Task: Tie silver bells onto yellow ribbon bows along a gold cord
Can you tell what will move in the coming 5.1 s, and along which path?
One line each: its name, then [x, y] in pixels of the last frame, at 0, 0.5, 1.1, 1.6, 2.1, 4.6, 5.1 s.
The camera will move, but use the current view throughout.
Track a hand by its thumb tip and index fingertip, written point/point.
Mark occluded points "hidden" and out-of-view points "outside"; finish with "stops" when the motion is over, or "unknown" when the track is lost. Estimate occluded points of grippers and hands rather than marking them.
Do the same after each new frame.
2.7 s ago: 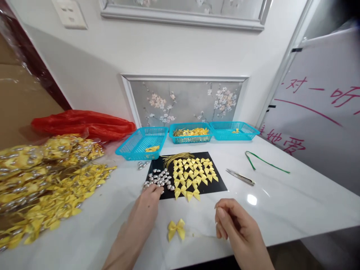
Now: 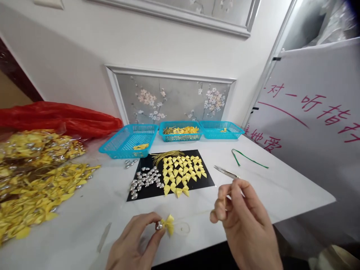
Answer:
yellow ribbon bow: [168, 224] [168, 222] [169, 223] [168, 220] [164, 222] [172, 240] [172, 240]
silver bell: [159, 225] [165, 230] [167, 233] [167, 231] [165, 235] hidden hidden
needle with thin thread: [197, 215] [212, 220] [229, 226] [188, 225] hidden hidden hidden
left hand: [158, 226]/[158, 219] [165, 229]/[165, 231] [158, 224]/[160, 217] [164, 217]/[164, 224] [163, 225]/[157, 223] unknown

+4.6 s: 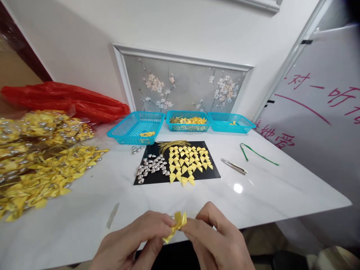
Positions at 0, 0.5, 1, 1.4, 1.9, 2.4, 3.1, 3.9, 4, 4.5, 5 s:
yellow ribbon bow: [177, 224] [176, 224] [175, 224] [174, 224] [175, 215] [169, 212] [170, 214] [174, 211] [174, 212] [172, 215] [167, 235]
silver bell: hidden hidden hidden hidden [169, 226] [167, 226] [169, 220] [171, 219] [171, 221] [171, 221] [165, 241]
needle with thin thread: hidden hidden hidden [173, 240] [178, 209] [187, 176] [209, 171] hidden hidden hidden [221, 178]

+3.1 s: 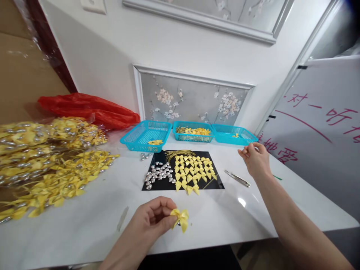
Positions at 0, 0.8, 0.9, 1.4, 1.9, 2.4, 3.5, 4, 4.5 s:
yellow ribbon bow: [180, 218] [185, 214] [185, 214] [183, 218] [180, 235] [182, 247] [180, 227] [182, 216] [184, 217]
silver bell: [179, 223] [183, 221] [183, 222] [182, 223] [178, 240] [177, 251] hidden hidden hidden
needle with thin thread: [214, 180] hidden hidden hidden [227, 187] [220, 202] [193, 241] [189, 233] [196, 215]
left hand: [182, 211]/[176, 212] [187, 219]/[183, 205] [190, 222]/[181, 206] [186, 222]/[182, 209] [189, 240]/[182, 235] [183, 253]/[183, 231] [178, 228]/[175, 207] [183, 218]/[182, 214] [182, 216]/[189, 217]
right hand: [244, 139]/[242, 138] [192, 214]/[191, 228] [192, 216]/[192, 229] [191, 217]/[189, 230] [255, 160]/[253, 159] [234, 176]/[232, 175] [189, 219]/[190, 232] [186, 254]/[182, 252] [198, 205]/[191, 214]

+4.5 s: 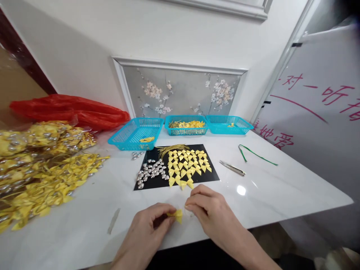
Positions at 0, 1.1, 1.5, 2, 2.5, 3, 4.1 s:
needle with thin thread: [187, 212] [194, 212] [195, 210] [197, 209] [197, 203] [198, 202] [204, 198]
left hand: [174, 215]/[181, 214] [170, 224]/[178, 213] [159, 200]/[163, 189] [160, 150]/[158, 145] [173, 147]/[171, 142] [172, 145]/[170, 141] [196, 167]/[190, 173]
right hand: [189, 202]/[183, 212] [208, 220]/[194, 231] [208, 191]/[202, 184] [213, 189]/[209, 195] [213, 185]/[210, 197] [212, 184]/[210, 196] [208, 195]/[201, 186]

